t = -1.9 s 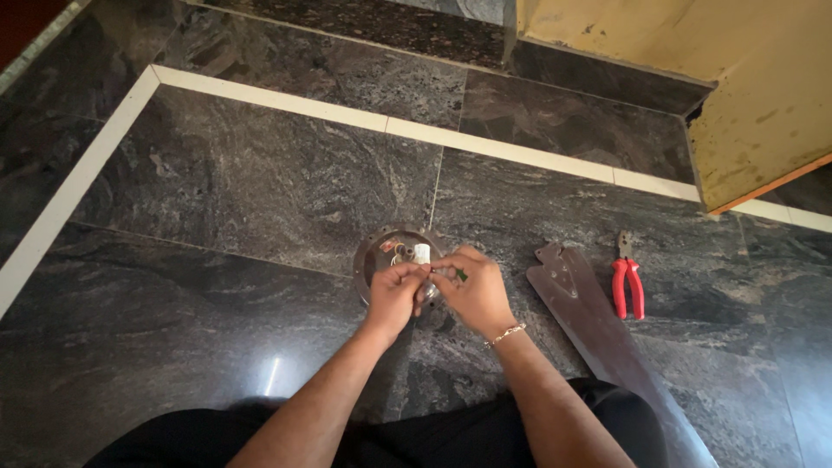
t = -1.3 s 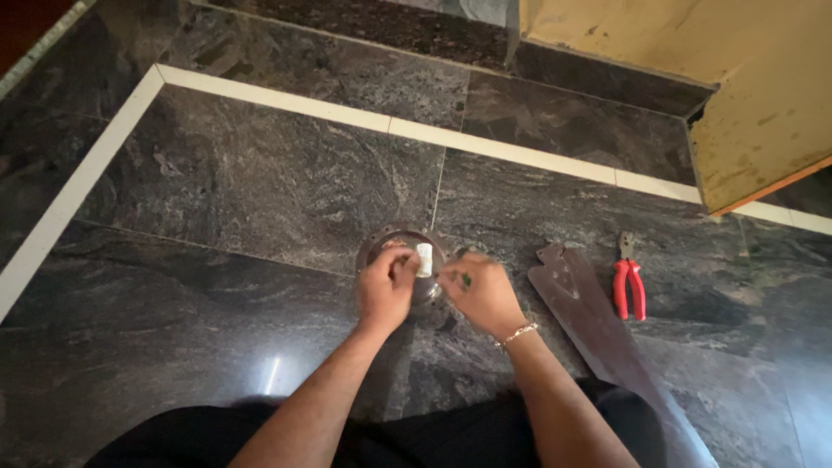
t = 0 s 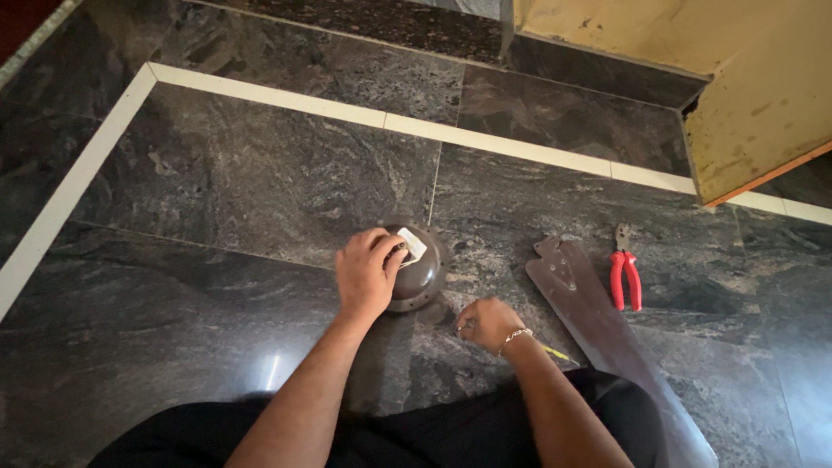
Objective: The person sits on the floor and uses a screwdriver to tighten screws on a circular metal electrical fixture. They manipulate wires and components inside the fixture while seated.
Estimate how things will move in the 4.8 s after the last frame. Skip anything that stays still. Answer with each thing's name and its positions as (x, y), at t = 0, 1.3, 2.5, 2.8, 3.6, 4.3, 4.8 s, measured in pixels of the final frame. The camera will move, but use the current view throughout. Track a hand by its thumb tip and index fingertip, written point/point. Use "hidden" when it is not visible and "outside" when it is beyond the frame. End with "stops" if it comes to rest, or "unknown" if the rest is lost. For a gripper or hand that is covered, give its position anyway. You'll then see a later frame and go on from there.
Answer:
round brown metal fan motor housing: (404, 269) (399, 270) (396, 282) stops
green and yellow screwdriver: (530, 342) (501, 276) (471, 282) (470, 282) (459, 287) stops
left hand: (405, 253)/(400, 240) (397, 254)/(394, 233) (440, 334)/(445, 288) (433, 332)/(436, 293) (432, 331)/(431, 306) (429, 335)/(435, 296) (431, 332)/(421, 253)
right hand: (464, 335)/(460, 326) (468, 277)/(471, 274) (459, 251)/(466, 257) (457, 251)/(465, 259) (474, 247)/(458, 270) (470, 245)/(464, 279) (467, 248)/(460, 278)

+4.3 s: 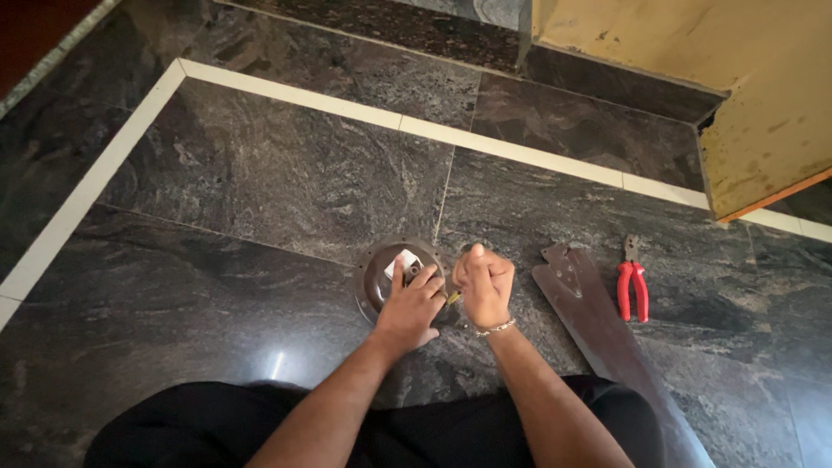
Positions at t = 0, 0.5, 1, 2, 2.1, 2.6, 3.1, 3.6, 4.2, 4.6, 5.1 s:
left hand: (434, 337)/(442, 299) (436, 334)/(429, 255) (432, 333)/(423, 261) stops
right hand: (479, 249)/(471, 283) (475, 252)/(467, 281) (469, 253)/(469, 288) (478, 253)/(468, 283) (484, 250)/(472, 279) (482, 249)/(473, 282) (469, 251)/(470, 284) (461, 254)/(465, 288) (456, 261)/(468, 291) (487, 253)/(487, 282) (477, 257)/(476, 289)

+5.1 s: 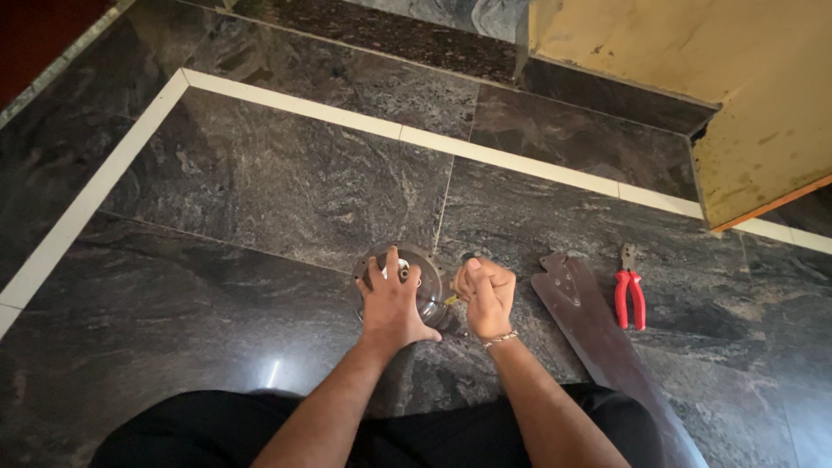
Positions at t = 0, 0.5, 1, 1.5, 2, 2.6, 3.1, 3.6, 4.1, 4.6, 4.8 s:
right hand: (475, 262)/(475, 293) (471, 259)/(474, 290) (464, 262)/(466, 294) (474, 251)/(462, 276) (465, 258)/(459, 285) (484, 254)/(474, 288) (479, 251)/(471, 281) (482, 246)/(470, 276) (491, 252)/(481, 283) (468, 258)/(466, 287) (505, 247)/(489, 277)

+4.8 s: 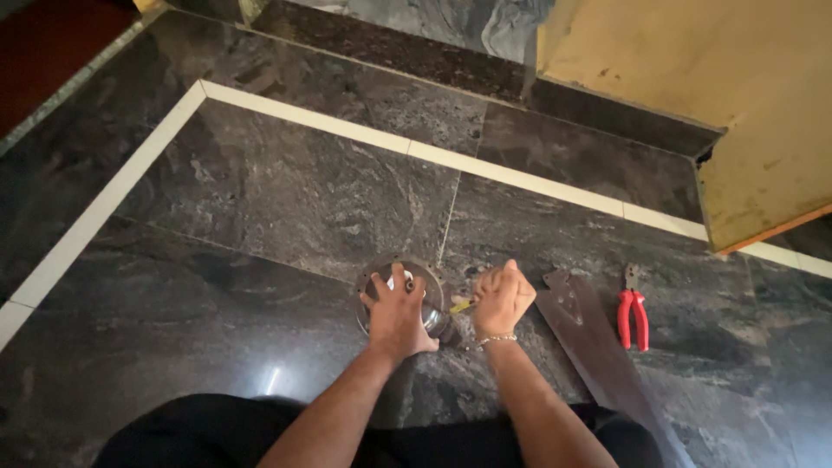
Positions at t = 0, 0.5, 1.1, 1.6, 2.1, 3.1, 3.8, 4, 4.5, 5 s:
green and yellow screwdriver: (473, 302) (463, 305) (458, 306) (456, 305) (463, 287) (465, 287) (460, 295) (459, 298) (462, 291) (467, 289)
right hand: (511, 264)/(495, 293) (489, 264)/(482, 295) (476, 268)/(473, 299) (464, 280)/(475, 304) (450, 270)/(446, 285) (456, 262)/(451, 279) (468, 256)/(464, 275) (479, 256)/(467, 288) (449, 262)/(455, 270) (455, 283)/(474, 271)

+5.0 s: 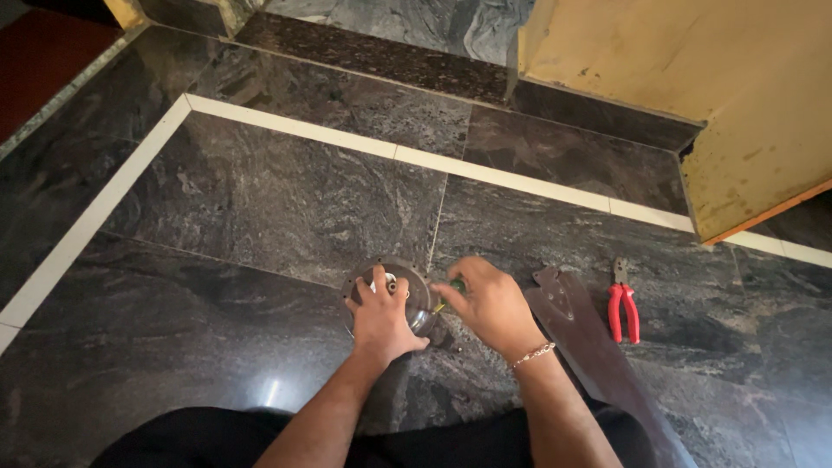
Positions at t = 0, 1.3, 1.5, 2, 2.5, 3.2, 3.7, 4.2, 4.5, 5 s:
left hand: (423, 346)/(401, 279) (427, 347)/(402, 273) (427, 346)/(403, 273) (427, 345)/(401, 273) (428, 345)/(402, 275) (428, 345)/(401, 273) (429, 344)/(403, 273) (429, 345)/(402, 274) (432, 345)/(406, 274) (437, 309)/(440, 292)
right hand: (436, 290)/(455, 277) (439, 282)/(437, 261) (441, 279)/(439, 270) (442, 279)/(451, 273) (450, 279)/(453, 275) (452, 283)/(456, 268) (451, 283)/(461, 266) stops

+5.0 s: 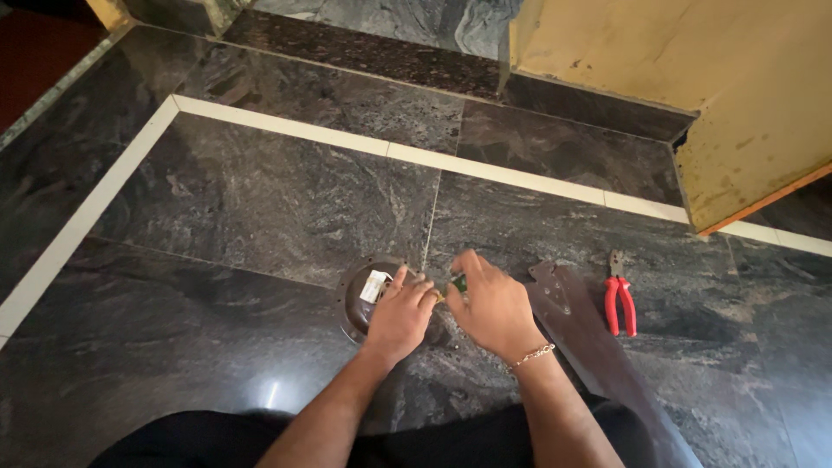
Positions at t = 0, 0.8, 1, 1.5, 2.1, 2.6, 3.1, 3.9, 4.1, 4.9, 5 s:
green and yellow screwdriver: (454, 289) (454, 287) (454, 289) (457, 289) (474, 289) (489, 339) (473, 361) stops
small metal screw: hidden hidden hidden hidden hidden (434, 270) (431, 272) (442, 277) (451, 276) hidden hidden
left hand: (434, 306)/(437, 289) (431, 312)/(429, 295) (429, 306)/(427, 298) (430, 304)/(426, 297) (431, 304)/(426, 292) (434, 276)/(435, 273) (426, 273)/(435, 275) (433, 276)/(447, 281) (432, 273)/(426, 261) (387, 308)/(398, 280) (385, 307)/(395, 278)
right hand: (449, 286)/(459, 267) (452, 283)/(461, 267) (451, 285)/(464, 272) (455, 284)/(464, 274) (474, 279)/(483, 273) (479, 318)/(489, 305) (469, 338)/(476, 323) (447, 284)/(449, 272) (454, 283)/(457, 276) (450, 305)/(448, 299) (453, 309)/(453, 293)

